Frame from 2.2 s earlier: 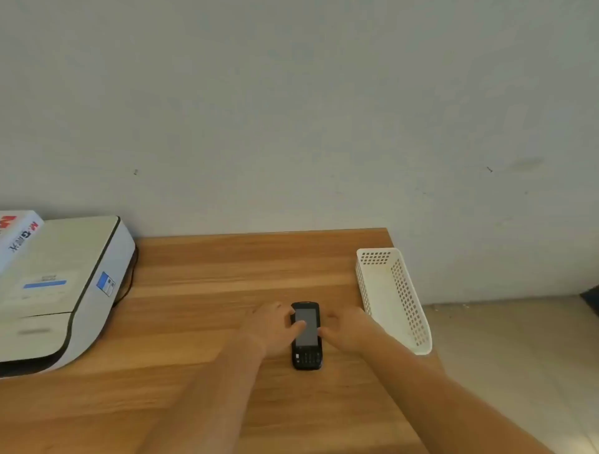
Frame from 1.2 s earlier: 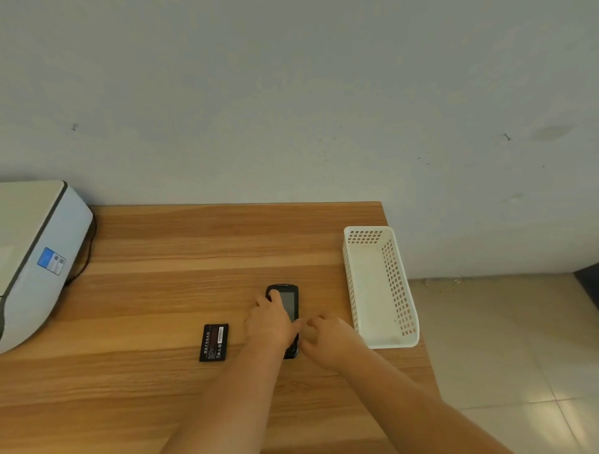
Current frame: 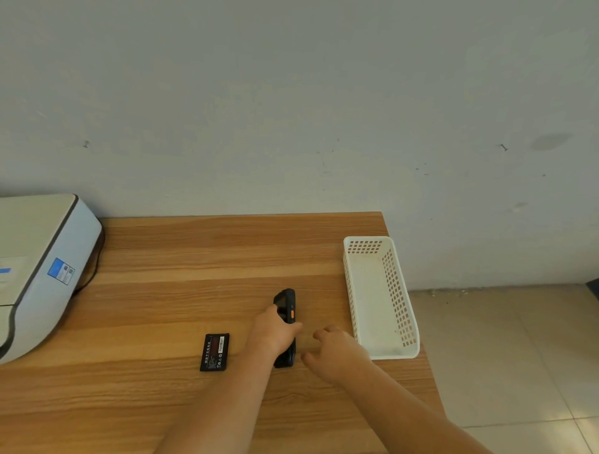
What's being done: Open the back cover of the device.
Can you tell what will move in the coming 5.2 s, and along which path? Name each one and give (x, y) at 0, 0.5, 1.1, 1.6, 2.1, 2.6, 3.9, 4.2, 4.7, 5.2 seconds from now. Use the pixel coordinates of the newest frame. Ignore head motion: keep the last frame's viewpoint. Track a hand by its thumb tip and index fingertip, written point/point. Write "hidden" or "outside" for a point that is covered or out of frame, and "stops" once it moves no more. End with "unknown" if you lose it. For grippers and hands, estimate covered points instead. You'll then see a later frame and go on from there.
black handheld scanner device: (285, 328) (273, 329) (279, 332) stops
left hand: (300, 323)/(288, 318) (274, 323)/(274, 324) (282, 332)/(271, 324) (273, 327)/(262, 317) (265, 327)/(256, 316) (266, 313)/(268, 303) (265, 313)/(267, 308) stops
right hand: (304, 351)/(315, 334) (304, 353)/(314, 334) (305, 353)/(315, 334) (293, 344)/(303, 326) (286, 330)/(297, 319) (287, 310)/(288, 306) stops

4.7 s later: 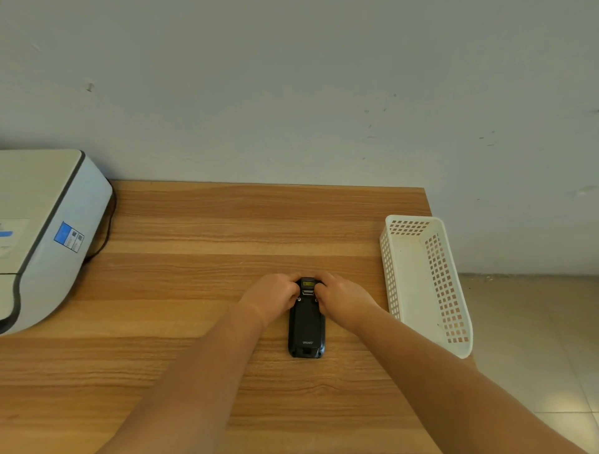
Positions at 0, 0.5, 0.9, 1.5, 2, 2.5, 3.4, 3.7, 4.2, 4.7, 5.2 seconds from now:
left hand: (297, 293)/(296, 293) (297, 294)/(298, 292) (295, 293)/(295, 294) (296, 294)/(294, 289) (296, 289)/(295, 290) (295, 293)/(293, 294) (295, 299)/(298, 286) (296, 300)/(298, 286) (296, 301)/(298, 287) (292, 349)/(282, 322) (303, 355)/(288, 330)
right hand: (319, 295)/(316, 286) (319, 294)/(317, 287) (321, 293)/(320, 290) (320, 295)/(318, 290) (318, 295)/(316, 290) (318, 297)/(318, 292) (314, 291)/(315, 289) (317, 292)/(315, 289) (317, 293)/(316, 291) (293, 320)/(307, 294) (291, 324)/(307, 298)

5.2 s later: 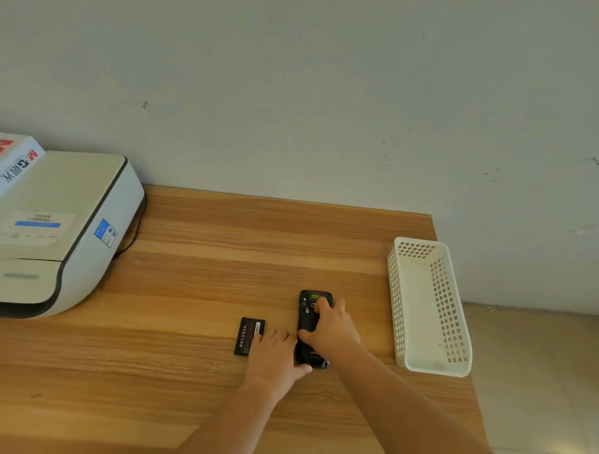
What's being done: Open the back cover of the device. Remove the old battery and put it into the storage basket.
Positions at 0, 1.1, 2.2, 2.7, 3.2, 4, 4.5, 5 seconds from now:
black back cover: (312, 333) (310, 330) (332, 319) (358, 332) (359, 334) (364, 339) stops
left hand: (311, 360)/(297, 337) (287, 342)/(283, 323) (287, 322)/(281, 313) (304, 327)/(296, 319) (298, 332)/(290, 320) (290, 334)/(283, 320) stops
right hand: (301, 331)/(317, 308) (297, 328)/(319, 303) (318, 320)/(341, 296) (347, 333)/(364, 311) (345, 337)/(364, 317) (320, 349)/(315, 320) stops

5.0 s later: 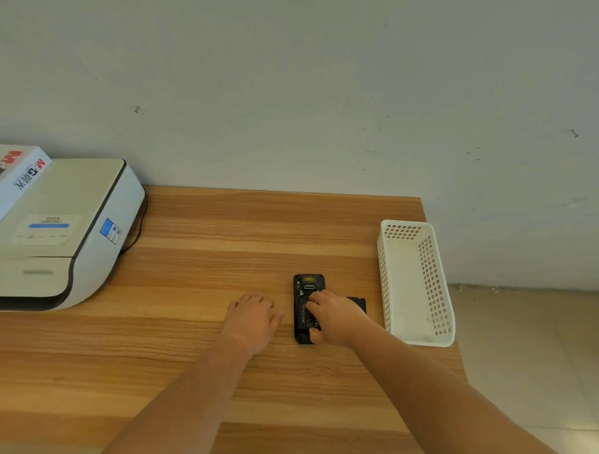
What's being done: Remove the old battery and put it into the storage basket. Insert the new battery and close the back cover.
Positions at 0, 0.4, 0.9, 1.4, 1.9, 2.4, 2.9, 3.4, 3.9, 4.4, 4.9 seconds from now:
old black battery: (307, 315) (308, 312) (307, 308) (346, 283) (408, 272) (403, 297) (400, 301) stops
left hand: (282, 309)/(273, 305) (277, 309)/(271, 300) (273, 306)/(265, 298) (276, 300)/(269, 300) (289, 299)/(282, 298) (284, 305)/(275, 304) (284, 311)/(275, 303) (285, 298)/(280, 288) (252, 310)/(249, 298) (249, 337)/(251, 295) (248, 335)/(252, 299)
right hand: (310, 327)/(309, 305) (298, 315)/(315, 296) (296, 318)/(314, 298) (332, 286)/(354, 267) (393, 273)/(417, 255) (393, 298)/(411, 285) (394, 302)/(405, 288) (386, 258)/(399, 244) (331, 294)/(335, 278) (336, 302)/(339, 288) (340, 306)/(342, 291)

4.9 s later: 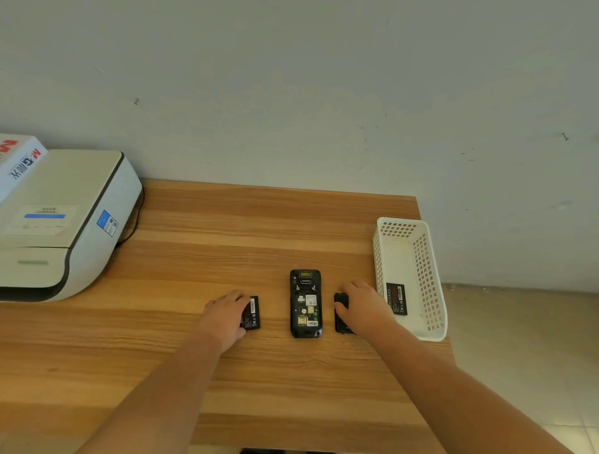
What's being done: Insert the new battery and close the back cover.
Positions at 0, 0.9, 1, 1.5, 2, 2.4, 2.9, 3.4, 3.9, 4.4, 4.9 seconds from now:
black back cover: (345, 314) (345, 314) (345, 314) (345, 314) (345, 314) (345, 314) (345, 314) (345, 313) (346, 314) (344, 316) (312, 296)
new black battery: (249, 312) (309, 311) stops
left hand: (245, 328)/(249, 293) (304, 321)/(308, 290) (305, 322)/(308, 291) (306, 320)/(308, 290) (300, 316)/(303, 297) (297, 327)/(301, 310) (299, 319)/(302, 300) (294, 312)/(285, 290) (280, 310)/(271, 305) (276, 311)/(268, 310) (265, 307)/(259, 306)
right hand: (336, 300)/(338, 286) (345, 303)/(345, 288) (345, 303)/(345, 287) (339, 304)/(340, 291) (325, 322)/(318, 302) (321, 331)/(311, 308) (316, 326)/(308, 297) (344, 320)/(341, 289) (348, 328)/(344, 291) (346, 302)/(338, 287) (313, 284)/(304, 276)

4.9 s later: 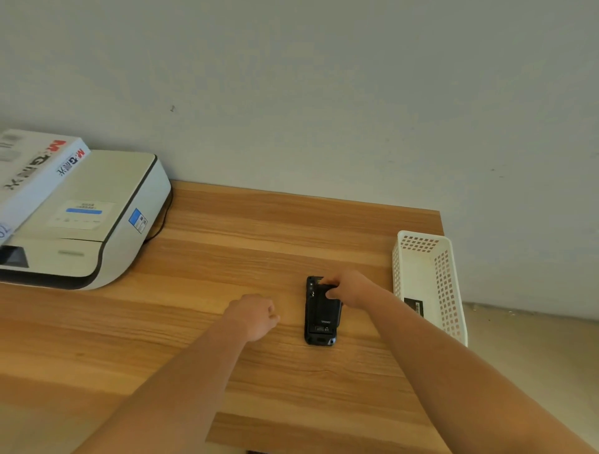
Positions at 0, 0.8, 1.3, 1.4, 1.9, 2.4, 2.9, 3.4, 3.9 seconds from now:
black back cover: (327, 305) (322, 315) (321, 317) (320, 317) (323, 315) stops
left hand: (280, 313)/(274, 311) (292, 284)/(287, 273) (297, 289)/(294, 278) (298, 291)/(295, 280) (304, 313)/(305, 295) (313, 299)/(304, 293) (315, 296)/(308, 293) (317, 297)/(310, 291) (316, 310)/(309, 291)
right hand: (329, 293)/(320, 284) (322, 301)/(314, 289) (321, 297)/(312, 285) (320, 298)/(311, 286) (324, 319)/(320, 287) (331, 299)/(339, 283) (326, 299)/(334, 294) (326, 300)/(335, 297) (328, 312)/(336, 301)

